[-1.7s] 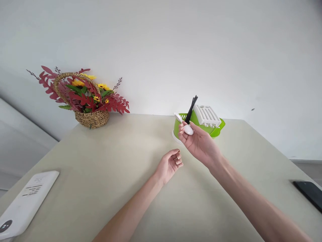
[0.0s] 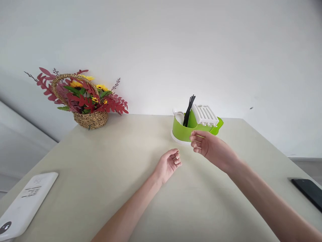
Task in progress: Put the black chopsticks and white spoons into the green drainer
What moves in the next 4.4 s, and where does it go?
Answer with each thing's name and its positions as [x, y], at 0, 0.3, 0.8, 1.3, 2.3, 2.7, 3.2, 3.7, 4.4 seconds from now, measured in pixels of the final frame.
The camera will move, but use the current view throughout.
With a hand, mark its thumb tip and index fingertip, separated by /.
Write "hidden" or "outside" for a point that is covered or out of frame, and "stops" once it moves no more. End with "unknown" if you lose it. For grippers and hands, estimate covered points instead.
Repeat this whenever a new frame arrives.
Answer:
green drainer with white rack: [195, 128] [195, 128] [195, 128] [202, 128] [238, 123] stops
white spoon: [180, 118] [180, 118] [180, 118] [180, 118] [180, 118] [180, 118] [227, 115] [230, 117] [227, 113]
right hand: [195, 132]/[194, 134] [206, 128]/[203, 130] [197, 135]/[201, 116] [209, 132]/[213, 116] [238, 134]/[249, 117] [226, 130]/[230, 114] [226, 122]/[230, 110] [230, 126]/[232, 115] [204, 147]/[200, 145]

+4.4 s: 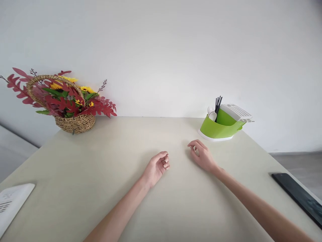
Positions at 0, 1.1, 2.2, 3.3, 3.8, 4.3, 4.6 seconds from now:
right hand: [193, 149]/[189, 147] [196, 148]/[192, 147] [196, 148]/[192, 148] [217, 141]/[225, 138] unknown

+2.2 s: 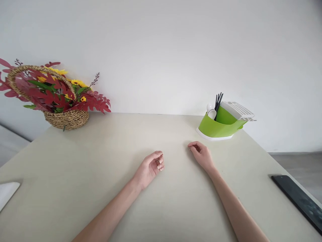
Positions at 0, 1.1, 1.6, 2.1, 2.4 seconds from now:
right hand: [192, 148]/[188, 147] [215, 141]/[223, 138] unknown

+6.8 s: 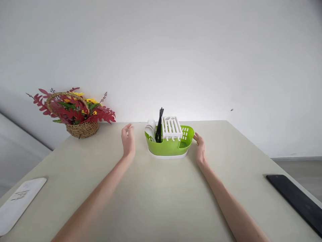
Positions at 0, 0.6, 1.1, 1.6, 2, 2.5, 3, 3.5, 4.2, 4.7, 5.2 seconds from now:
bunch of black chopsticks: [159, 125] [159, 125] [160, 124] [152, 112] [116, 112] [81, 173] [84, 182] [87, 187] [88, 200] [79, 198] [95, 189]
left hand: [131, 127]/[131, 124] [171, 113]/[160, 105] [165, 110]/[167, 115] [145, 89]/[152, 93] [100, 87]/[102, 86] [105, 141]/[102, 142] [112, 150]/[107, 153] [116, 150]/[112, 155] [113, 153]/[112, 157] [114, 154]/[111, 155] [127, 141]/[123, 134]
right hand: [202, 137]/[195, 132] [200, 136]/[192, 132] [199, 135]/[190, 132] [198, 136]/[190, 133] [198, 137]/[190, 134] [198, 139]/[191, 136] [197, 139]/[190, 136] [196, 139]/[189, 137] [194, 140]/[188, 139] stops

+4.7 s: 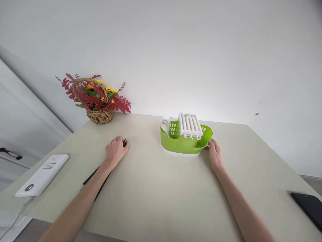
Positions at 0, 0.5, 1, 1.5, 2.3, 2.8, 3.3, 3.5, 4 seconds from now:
bunch of black chopsticks: [96, 176] [115, 174] stops
bunch of white spoons: [166, 126] [166, 126] [174, 118] [171, 121] [166, 126] [161, 118] [141, 115] [131, 130] [127, 157]
left hand: [127, 141]/[124, 142] [142, 131]/[138, 123] [176, 121]/[175, 115] [173, 122]/[171, 125] [169, 108]/[167, 113] [157, 98]/[155, 103] [138, 105]/[136, 109] [133, 118]/[129, 122] [136, 141]/[131, 141]

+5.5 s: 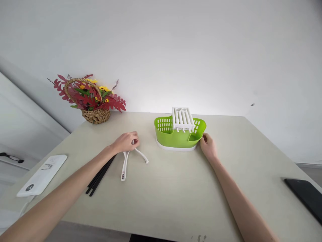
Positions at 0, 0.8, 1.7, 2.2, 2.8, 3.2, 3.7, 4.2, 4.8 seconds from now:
green drainer with white rack: [179, 132] [179, 132] [162, 122] [135, 121] [129, 121] stops
left hand: [138, 141]/[134, 146] [146, 121]/[146, 124] [166, 118]/[170, 108] [132, 115]/[134, 107] [133, 123]/[134, 117] [154, 172]/[147, 182] [146, 190]/[134, 204] [148, 192]/[137, 204] [149, 190]/[138, 203]

